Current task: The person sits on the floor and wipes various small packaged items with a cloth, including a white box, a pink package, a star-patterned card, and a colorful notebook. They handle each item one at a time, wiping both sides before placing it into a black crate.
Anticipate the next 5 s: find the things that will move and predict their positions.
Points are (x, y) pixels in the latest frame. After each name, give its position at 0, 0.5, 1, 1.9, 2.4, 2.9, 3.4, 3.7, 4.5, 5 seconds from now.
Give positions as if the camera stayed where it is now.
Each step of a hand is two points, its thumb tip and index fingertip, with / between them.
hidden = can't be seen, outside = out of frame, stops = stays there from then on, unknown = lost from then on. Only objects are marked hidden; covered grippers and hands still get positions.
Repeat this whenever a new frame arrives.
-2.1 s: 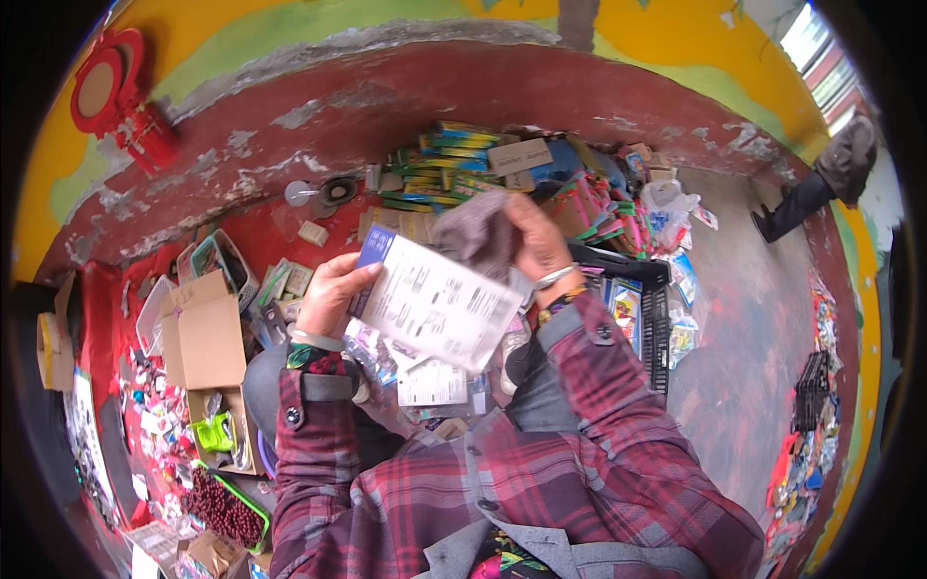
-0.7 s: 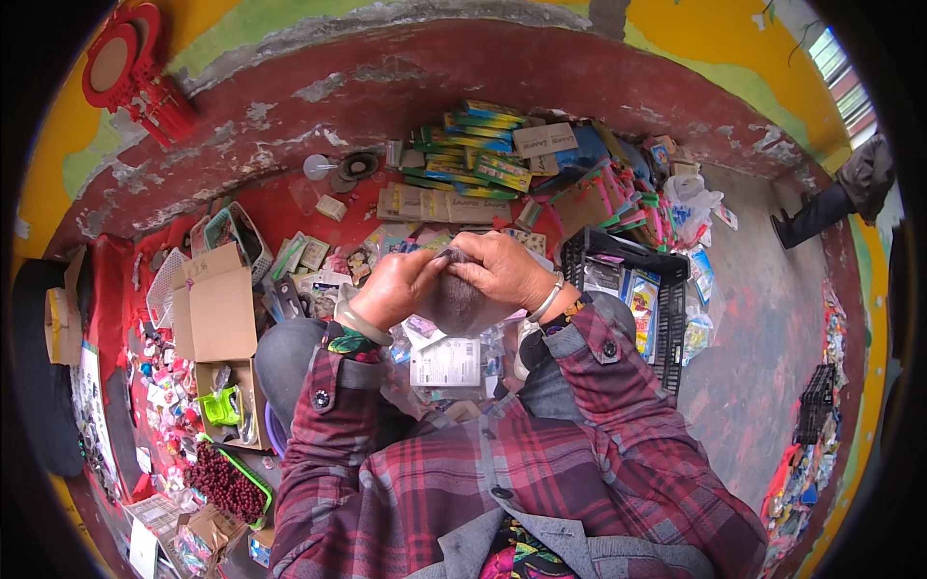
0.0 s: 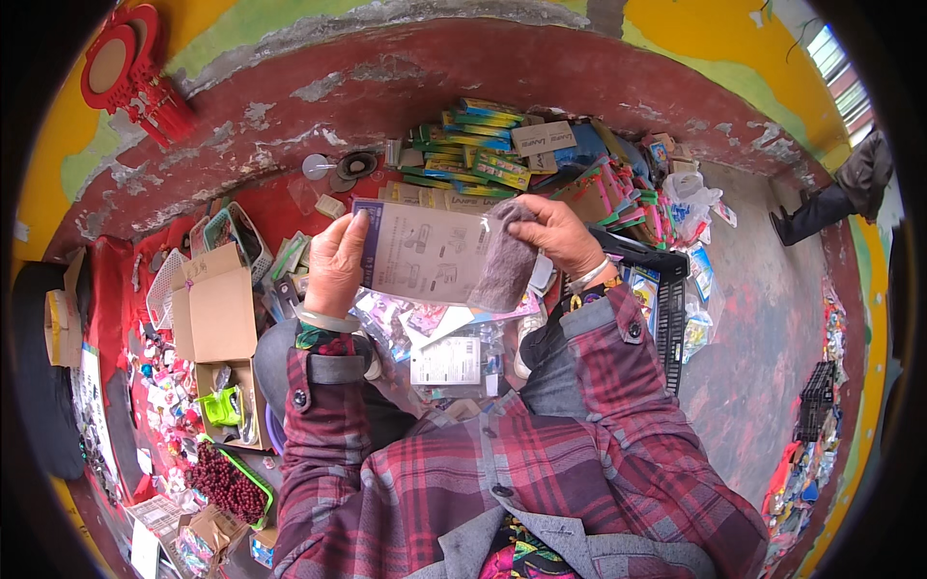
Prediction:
white package with blue strip: (432, 255) (422, 225) (427, 228) (441, 301) (432, 277) (441, 286) (413, 258) (420, 254) (439, 298) (441, 285)
gray-brown cloth: (504, 261) (509, 231) (512, 231) (484, 271) (500, 264) (508, 262) (549, 205) (484, 234) (441, 225) (546, 204)
left hand: (361, 218)/(375, 223) (322, 211)/(343, 206) (331, 210)/(349, 209) (456, 262)/(449, 253) (407, 230)/(408, 227) (433, 254)/(448, 254) (374, 229)/(397, 217) (384, 231)/(424, 209) (400, 238)/(430, 214) (384, 240)/(423, 224)
right hand: (511, 227)/(499, 214) (541, 191)/(516, 188) (538, 192)/(516, 185) (468, 251)/(460, 240) (490, 237)/(483, 224) (497, 233)/(490, 222) (591, 181)/(578, 166) (501, 233)/(487, 208) (423, 246)/(417, 202) (562, 165)/(527, 162)

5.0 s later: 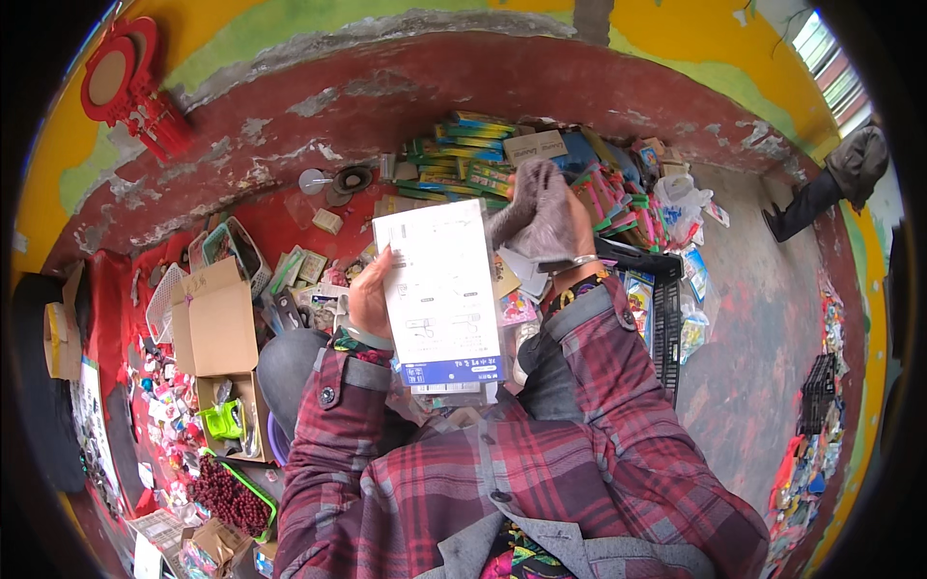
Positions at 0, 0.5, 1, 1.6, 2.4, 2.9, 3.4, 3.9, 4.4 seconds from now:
white package with blue strip: (439, 292) (436, 298) (444, 301) (443, 303) (438, 306) (446, 301) (453, 300) (430, 274) (422, 264)
gray-brown cloth: (539, 211) (489, 251) (490, 242) (519, 237) (474, 233) (477, 220) (461, 209) (488, 259) (479, 270)
left hand: (383, 250)/(421, 234) (396, 248)/(425, 245) (413, 252)/(439, 255) (410, 259)/(431, 256) (410, 256)/(429, 257) (430, 261)/(444, 251) (440, 274)/(449, 244) (404, 247)/(417, 229) (397, 237)/(402, 219)
right hand: (552, 173)/(519, 172) (470, 244)/(461, 206) (468, 228)/(472, 224) (534, 189)/(526, 194) (463, 241)/(458, 223) (484, 218)/(475, 187) (471, 213)/(462, 199) (477, 210)/(455, 207) (458, 228)/(449, 223)

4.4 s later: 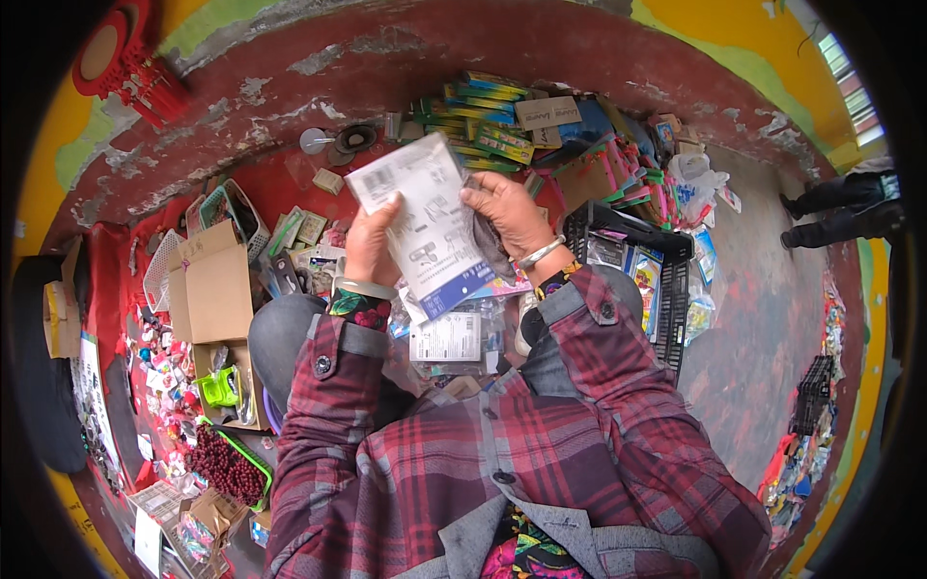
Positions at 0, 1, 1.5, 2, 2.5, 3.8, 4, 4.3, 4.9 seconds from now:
white package with blue strip: (424, 226) (405, 167) (414, 195) (376, 178) (449, 190) (464, 249) (488, 244) (679, 261) (605, 391)
gray-brown cloth: (485, 234) (475, 288) (479, 335) (538, 189) (423, 232) (439, 266) (454, 261) (512, 296) (469, 288)
left hand: (398, 197)/(405, 178) (333, 183)/(383, 153) (382, 202)/(419, 162) (354, 186)/(374, 163) (385, 193)/(442, 173) (394, 269)/(429, 226) (413, 269)/(446, 221) (471, 287)/(503, 259) (422, 274)/(452, 250)
right hand: (465, 189)/(455, 183) (466, 201)/(453, 210) (440, 253)/(422, 278) (584, 142)/(566, 136) (428, 248)/(432, 195) (554, 241)/(555, 182) (559, 306)/(526, 289) (714, 314)/(716, 295) (639, 398)/(639, 386)

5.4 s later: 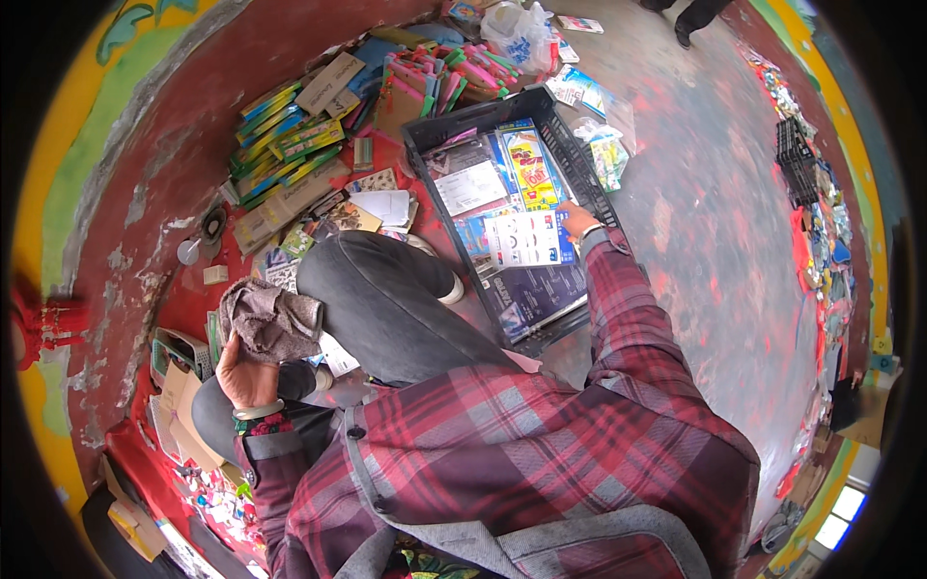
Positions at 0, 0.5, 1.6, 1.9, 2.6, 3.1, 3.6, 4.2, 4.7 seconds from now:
white package with blue strip: (530, 239) (497, 236) hidden hidden hidden hidden hidden hidden hidden
gray-brown cloth: (277, 314) (274, 312) (254, 206) (260, 191) (246, 213) (242, 218) (259, 187) (222, 202) (259, 202)
narrow pink package: (186, 376) (186, 376) (186, 376) (186, 376) (186, 376) (184, 278) (34, 324) (135, 293) (145, 284)
right hand: (567, 222)/(557, 209) (523, 204)/(523, 190) (248, 157)/(238, 168) (256, 150)/(248, 160) (246, 173)/(239, 181) (242, 178)/(237, 188) (263, 141)/(255, 152) (232, 177)/(215, 180) (260, 200)/(263, 160)

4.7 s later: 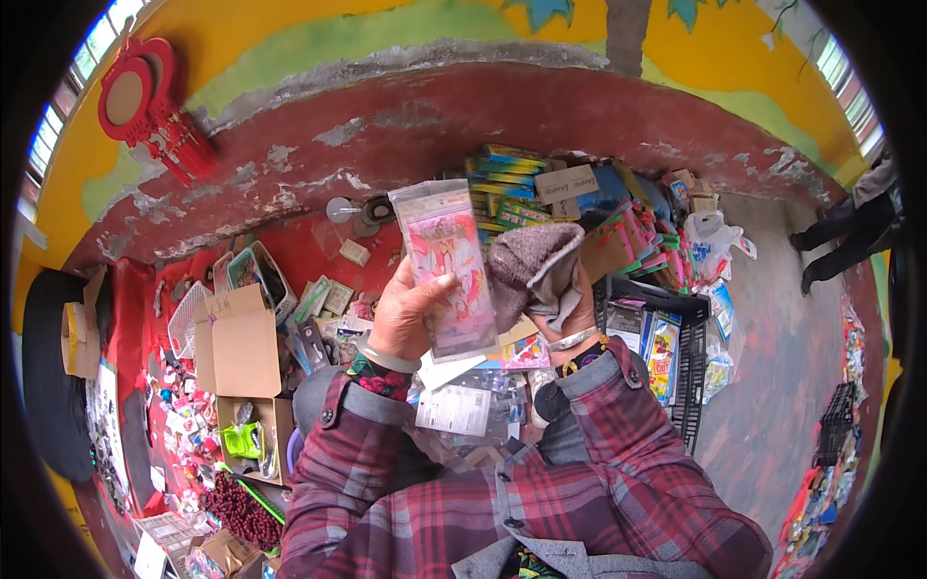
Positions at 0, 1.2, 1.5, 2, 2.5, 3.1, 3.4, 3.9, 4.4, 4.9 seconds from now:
gray-brown cloth: (535, 272) (477, 254) (553, 249) (505, 289) (520, 270) (554, 247) (509, 271) (565, 239) (469, 258) (429, 282)
narrow pink package: (446, 269) (495, 329) (482, 310) (464, 347) (482, 330) (454, 303) (472, 314) (487, 330) (461, 287) (422, 257)
left hand: (448, 277)/(447, 243) (480, 289)/(500, 273) (471, 308)/(487, 277) (469, 324)/(485, 302) (483, 325)/(497, 301) (442, 303)/(452, 273) (465, 309)/(473, 284) (476, 323)/(487, 299) (417, 264)/(454, 251) (377, 255)/(433, 245)
right hand: (550, 279)/(552, 238) (483, 261)/(492, 225) (540, 243)/(541, 217) (494, 285)/(488, 258) (510, 252)/(517, 244) (585, 231)/(563, 218) (509, 256)/(505, 235) (581, 216)/(579, 209) (467, 270)/(471, 231) (423, 347)/(415, 294)

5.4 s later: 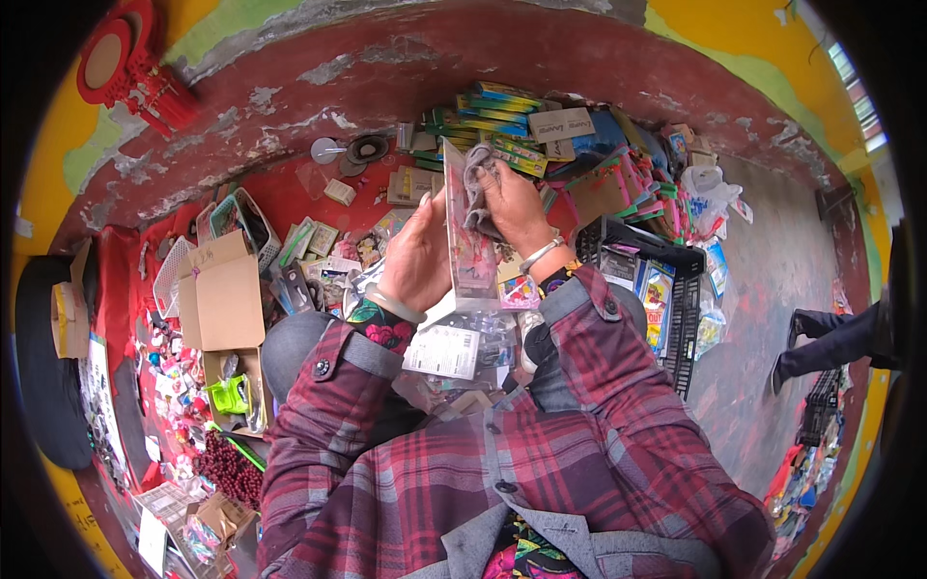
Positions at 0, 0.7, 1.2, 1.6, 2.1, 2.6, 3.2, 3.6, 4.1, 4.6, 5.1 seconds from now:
gray-brown cloth: (481, 188) (548, 163) (414, 244) (461, 206) (517, 196) (486, 221) (523, 182) (550, 179) (490, 218) (502, 210) (571, 169)
narrow pink package: (466, 232) (426, 221) (428, 211) (465, 264) (459, 268) (452, 284) (453, 277) (431, 257) (444, 272) (463, 253) (419, 234)
left hand: (427, 199)/(473, 192) (422, 225)/(443, 173) (363, 188)/(434, 167) (423, 199)/(475, 195) (449, 219)/(481, 199) (459, 231)/(487, 222) (461, 239)/(484, 217) (415, 212)/(465, 205) (447, 233)/(473, 217) (463, 255)/(479, 246) (415, 227)/(443, 201)
right hand: (477, 172)/(485, 171) (597, 138)/(547, 124) (416, 267)/(412, 206) (465, 195)/(474, 162) (512, 180)/(503, 160) (478, 205)/(468, 186) (540, 163)/(528, 151) (568, 151)/(539, 131) (486, 195)/(475, 177) (506, 180)/(488, 171) (604, 140)/(580, 127)

